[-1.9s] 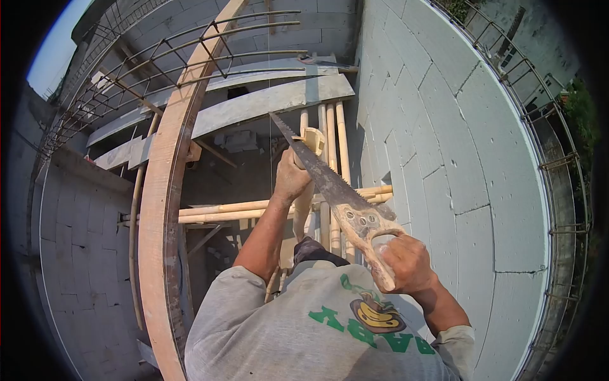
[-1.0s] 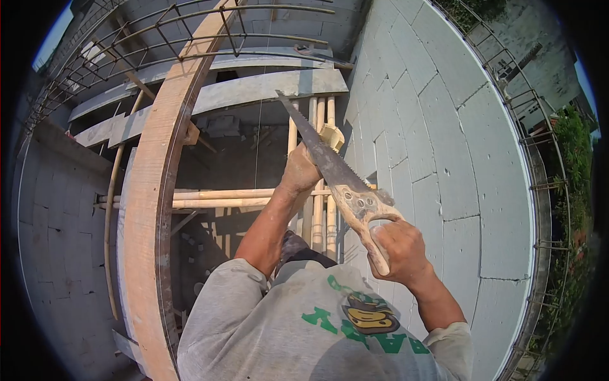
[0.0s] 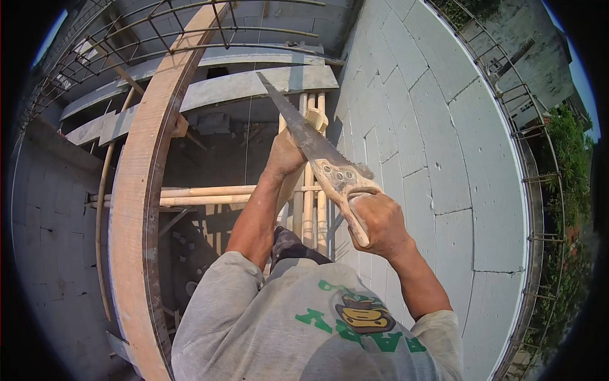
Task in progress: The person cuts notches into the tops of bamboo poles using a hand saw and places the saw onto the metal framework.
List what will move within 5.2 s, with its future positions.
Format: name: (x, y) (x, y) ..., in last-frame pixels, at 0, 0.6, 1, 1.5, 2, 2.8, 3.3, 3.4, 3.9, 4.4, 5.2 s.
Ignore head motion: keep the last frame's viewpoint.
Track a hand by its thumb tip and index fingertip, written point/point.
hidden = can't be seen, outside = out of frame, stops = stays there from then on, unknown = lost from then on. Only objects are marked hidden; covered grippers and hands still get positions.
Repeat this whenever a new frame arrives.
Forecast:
hand saw with wooden handle: (324, 159) (359, 192) (343, 171) (342, 165) (356, 182) (336, 159) (348, 174) (352, 179) (339, 161) (318, 141) (359, 183)
thick bamboo pole: (289, 188) (291, 175) (288, 173) (291, 168) (291, 171) (292, 173) (290, 168) (292, 173) (291, 177) (293, 181) (293, 174)
left hand: (321, 148)/(311, 132) (324, 143)/(313, 119) (314, 135)/(307, 120) (321, 137)/(313, 120) (324, 138)/(315, 119) (320, 139)/(314, 124) (322, 138)/(315, 121) (322, 140)/(313, 119) (323, 143)/(315, 122) (324, 146)/(315, 128) (323, 136)/(314, 118)
right hand: (353, 218)/(360, 214) (389, 253)/(398, 258) (372, 236)/(380, 235) (364, 228)/(374, 226) (382, 249)/(391, 253) (360, 218)/(366, 218) (371, 236)/(378, 239) (376, 240)/(384, 245) (363, 226)/(372, 225) (344, 198)/(353, 195) (380, 248)/(391, 248)

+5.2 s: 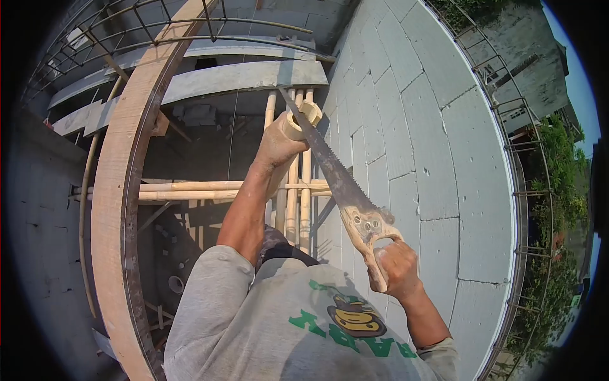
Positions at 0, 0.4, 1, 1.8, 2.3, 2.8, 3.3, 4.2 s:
hand saw with wooden handle: (346, 192) (352, 197) (315, 150) (342, 185) (339, 177) (325, 160) (305, 138) (306, 137)
right hand: (366, 260)/(378, 260) (375, 259)/(385, 268) (335, 210)/(345, 206) (356, 253)/(367, 254) (359, 251)/(368, 251) (345, 227)/(355, 226) (336, 198)/(343, 198) (326, 200)/(339, 198)

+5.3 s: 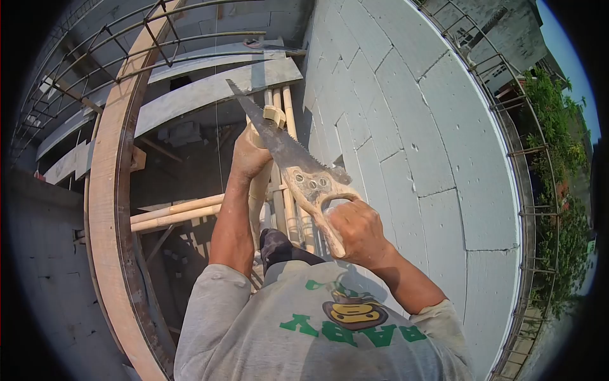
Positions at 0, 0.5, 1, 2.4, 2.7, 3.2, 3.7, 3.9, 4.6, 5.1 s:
hand saw with wooden handle: (293, 161) (315, 180) (329, 193) (337, 195) (291, 155) (305, 171) (326, 196) (302, 163) (313, 182) (327, 198)
thick bamboo pole: (259, 189) (259, 183) (257, 179) (261, 183) (261, 188) (260, 191) (271, 188) (274, 199) (258, 189) (256, 183)
left hand: (283, 145)/(273, 128) (283, 149)/(274, 129) (279, 145)/(273, 124) (283, 143)/(273, 121) (284, 150)/(278, 133) (282, 156)/(276, 136) (276, 151)/(271, 131) (273, 150)/(267, 132) (280, 158)/(275, 136) (277, 155)/(275, 133)
right hand: (326, 230)/(331, 223) (346, 251)/(354, 245) (361, 260)/(370, 258) (366, 251)/(375, 250) (325, 214)/(334, 210) (342, 236)/(350, 232) (358, 264)/(364, 259) (327, 225)/(330, 215) (345, 249)/(354, 247) (353, 264)/(366, 262)

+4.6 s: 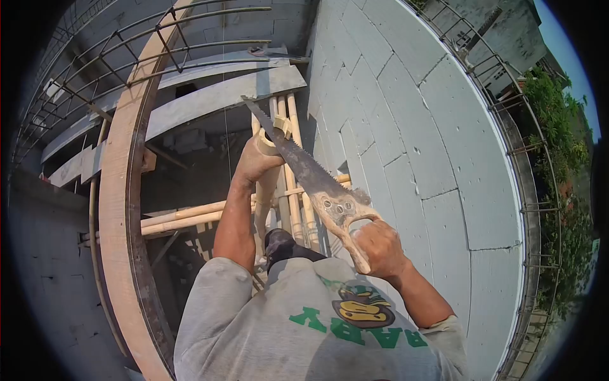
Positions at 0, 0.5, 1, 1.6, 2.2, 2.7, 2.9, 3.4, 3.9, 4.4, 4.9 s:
hand saw with wooden handle: (318, 182) (332, 198) (339, 206) (293, 161) (280, 153) (293, 162) (327, 188) (313, 174) (296, 159) (294, 153) (279, 145)
right hand: (350, 247)/(359, 244) (358, 261)/(370, 259) (370, 266)/(380, 261) (328, 217)/(338, 212) (314, 207)/(323, 201) (333, 221)/(341, 216) (366, 249)/(374, 246) (353, 234)/(360, 227) (337, 215)/(344, 208) (327, 211)/(337, 208) (308, 197)/(319, 195)

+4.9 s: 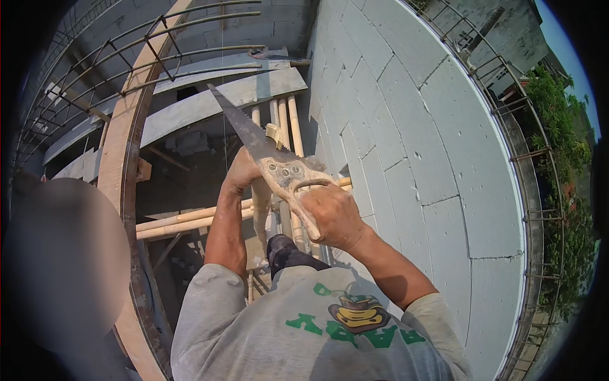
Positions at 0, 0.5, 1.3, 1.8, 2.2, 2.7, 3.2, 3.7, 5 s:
hand saw with wooden handle: (270, 156) (336, 199) (442, 183) (370, 205) (353, 195) (344, 190) (344, 184) (337, 194) (320, 230)
thick bamboo pole: (261, 198) (263, 191) (258, 184) (261, 183) (256, 133) stops
small bamboo offcut with trailing strip: hidden (277, 119) (283, 123) (290, 129) (288, 111) (289, 102) (270, 107) (259, 129) (243, 157)
left hand: (277, 165)/(275, 142) (283, 161)/(275, 138) (275, 143)/(260, 124) (283, 140)/(284, 139) (285, 121)/(281, 130) (289, 111)/(283, 118) (269, 111)/(265, 117) (257, 135)/(254, 139) (237, 161)/(238, 166)
right hand: (301, 209)/(312, 208) (372, 263)/(380, 258) (448, 239)/(447, 233) (364, 222)/(364, 220) (343, 204)/(344, 201) (331, 201)/(334, 204) (330, 194)/(335, 198) (326, 203)/(333, 206) (311, 236)/(315, 238)

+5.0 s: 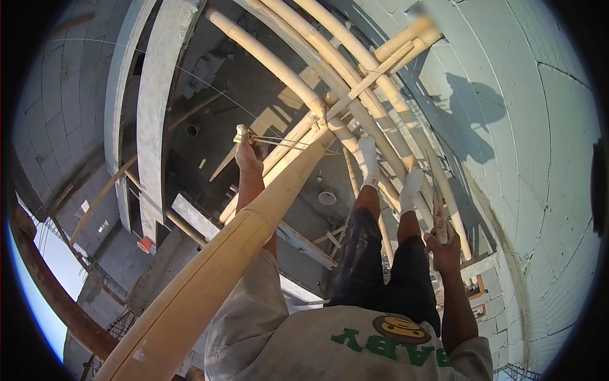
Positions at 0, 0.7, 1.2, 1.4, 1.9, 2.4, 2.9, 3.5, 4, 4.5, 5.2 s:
hand saw with wooden handle: (438, 211) (486, 243) (520, 267) (530, 273) (511, 296) (488, 303) (484, 307) (477, 314) (534, 278) (539, 292) (547, 316)
thick bamboo pole: (243, 236) (243, 236) (243, 236) (243, 236) (204, 136) (251, 172) (288, 212) (324, 250) (342, 275) (404, 281) (403, 171)
small bamboo offcut with trailing strip: (242, 134) (297, 244) (426, 240) (490, 264) hidden hidden hidden hidden hidden hidden hidden
left hand: (242, 129)/(249, 133) (296, 227)/(305, 228) (437, 239)/(409, 214) (442, 281)/(388, 245) (191, 345)/(142, 311) (180, 374)/(129, 302) outside/(205, 365) outside outside outside (485, 230)/(480, 199)
right hand: (425, 235)/(432, 234) (469, 268)/(475, 260) (503, 285)/(508, 279) (513, 288)/(517, 282) (490, 313)/(496, 301) (468, 320)/(474, 312) (466, 323)/(475, 315) (471, 327)/(477, 316) (523, 292)/(527, 284) (530, 304)/(534, 294) (522, 344)/(528, 343)

